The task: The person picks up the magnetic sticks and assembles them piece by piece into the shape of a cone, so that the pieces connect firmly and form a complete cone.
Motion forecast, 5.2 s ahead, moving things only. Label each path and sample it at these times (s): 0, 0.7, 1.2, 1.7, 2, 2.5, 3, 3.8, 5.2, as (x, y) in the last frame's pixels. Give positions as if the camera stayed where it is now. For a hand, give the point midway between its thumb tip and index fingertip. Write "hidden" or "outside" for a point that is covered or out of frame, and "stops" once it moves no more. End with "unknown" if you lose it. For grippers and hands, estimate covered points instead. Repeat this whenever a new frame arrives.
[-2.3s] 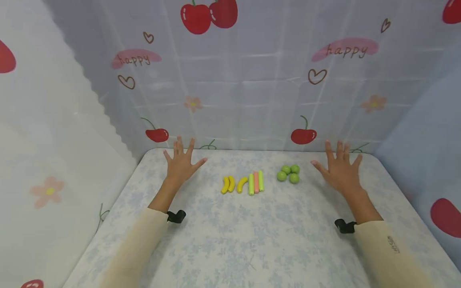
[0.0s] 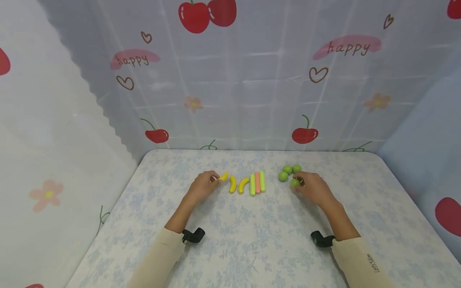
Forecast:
yellow curved magnetic stick: (224, 177) (239, 183) (248, 191) (251, 194) (250, 199) (248, 212) (248, 221) (247, 223) (246, 220)
green magnetic ball: (295, 182) (279, 183) (269, 184) (266, 187) (264, 189) (258, 197) (253, 202) (251, 206) (248, 201)
left hand: (224, 180) (240, 185) (248, 193) (252, 197) (253, 198) (256, 210) (254, 215) (253, 216) (251, 212)
right hand: (295, 184) (280, 183) (270, 185) (265, 188) (263, 190) (258, 197) (252, 204) (249, 183) (247, 183)

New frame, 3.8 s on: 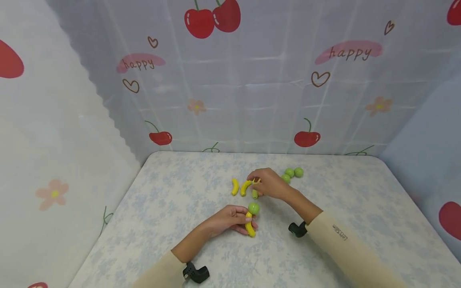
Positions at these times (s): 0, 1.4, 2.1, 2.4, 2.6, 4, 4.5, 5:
yellow curved magnetic stick: (245, 186) (246, 184) (259, 190) (259, 191) (258, 193) (250, 198) stops
green magnetic ball: (254, 208) (251, 203) (248, 201) (248, 202) (248, 203) (244, 216) stops
left hand: (255, 219) (253, 214) (252, 212) stops
right hand: (251, 185) (249, 185) (261, 192) (261, 194) (261, 195) (261, 192) (284, 179) (285, 184)

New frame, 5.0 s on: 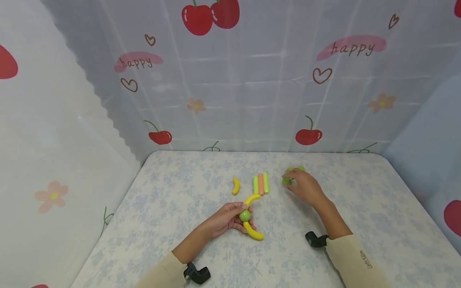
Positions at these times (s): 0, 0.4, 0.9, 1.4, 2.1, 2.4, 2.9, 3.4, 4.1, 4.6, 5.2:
yellow curved magnetic stick: (252, 233) (253, 233) (253, 232) (254, 233) (260, 241) (262, 245) stops
yellow curved magnetic stick: (251, 198) (251, 199) (251, 198) (252, 199) (251, 207) (248, 215) (246, 217) stops
green magnetic ball: (245, 215) (245, 216) (245, 215) (246, 217) (249, 226) (248, 232) stops
green magnetic ball: (287, 181) (287, 187) (270, 192) (265, 196) (263, 202) (260, 204) (258, 208) stops
right hand: (286, 182) (285, 189) (271, 194) (265, 197) (263, 202) (261, 205) (258, 208) (260, 205) (248, 181) (237, 182) (235, 185)

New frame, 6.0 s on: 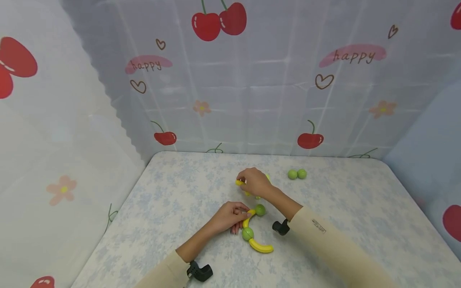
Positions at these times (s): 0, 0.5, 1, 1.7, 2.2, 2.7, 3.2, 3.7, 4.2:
yellow curved magnetic stick: (260, 248) (260, 248) (261, 248) (262, 245) (262, 245) (274, 245) (281, 245) stops
yellow curved magnetic stick: (247, 218) (247, 218) (246, 219) (246, 218) (246, 219) (250, 224) (252, 228) stops
yellow curved magnetic stick: (243, 186) (254, 188) (268, 196) (276, 211) (273, 214) (271, 210) stops
green magnetic ball: (248, 234) (247, 233) (248, 234) (248, 232) (249, 233) (258, 238) (263, 242) stops
left hand: (253, 214) (254, 214) (253, 214) (253, 213) (253, 213) (253, 217) (251, 219) (261, 206) (266, 207)
right hand: (241, 184) (252, 187) (265, 194) (272, 209) (269, 212) (268, 209) (273, 208) (289, 229) (282, 244)

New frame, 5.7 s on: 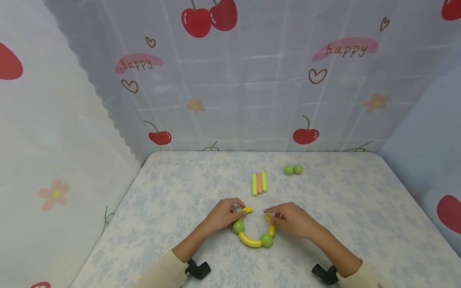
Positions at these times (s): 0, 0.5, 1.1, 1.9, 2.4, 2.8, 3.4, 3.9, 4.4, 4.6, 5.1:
green magnetic ball: (289, 170) (289, 170) (288, 170) (283, 174) (276, 186) (268, 193) (259, 206) (257, 208) stops
right hand: (270, 216) (290, 177) (290, 171) (284, 176) (276, 187) (270, 195) (260, 206) (258, 209) (258, 210) (259, 210) (272, 224)

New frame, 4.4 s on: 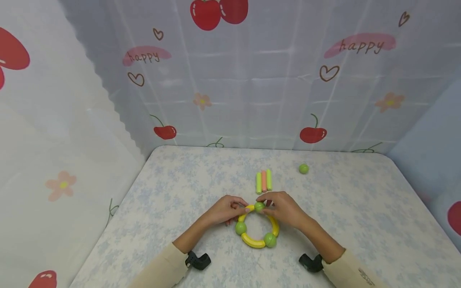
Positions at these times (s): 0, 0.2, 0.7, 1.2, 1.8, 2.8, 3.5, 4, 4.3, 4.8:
yellow curved magnetic stick: (275, 226) (275, 226) (274, 227) (274, 222) (273, 219) (273, 215) stops
green magnetic ball: (270, 240) (270, 240) (270, 239) (272, 235) (273, 232) stops
right hand: (262, 208) (264, 208) (276, 223) (275, 218) (274, 215) (274, 183) (274, 180) (277, 180) (277, 182) (275, 185)

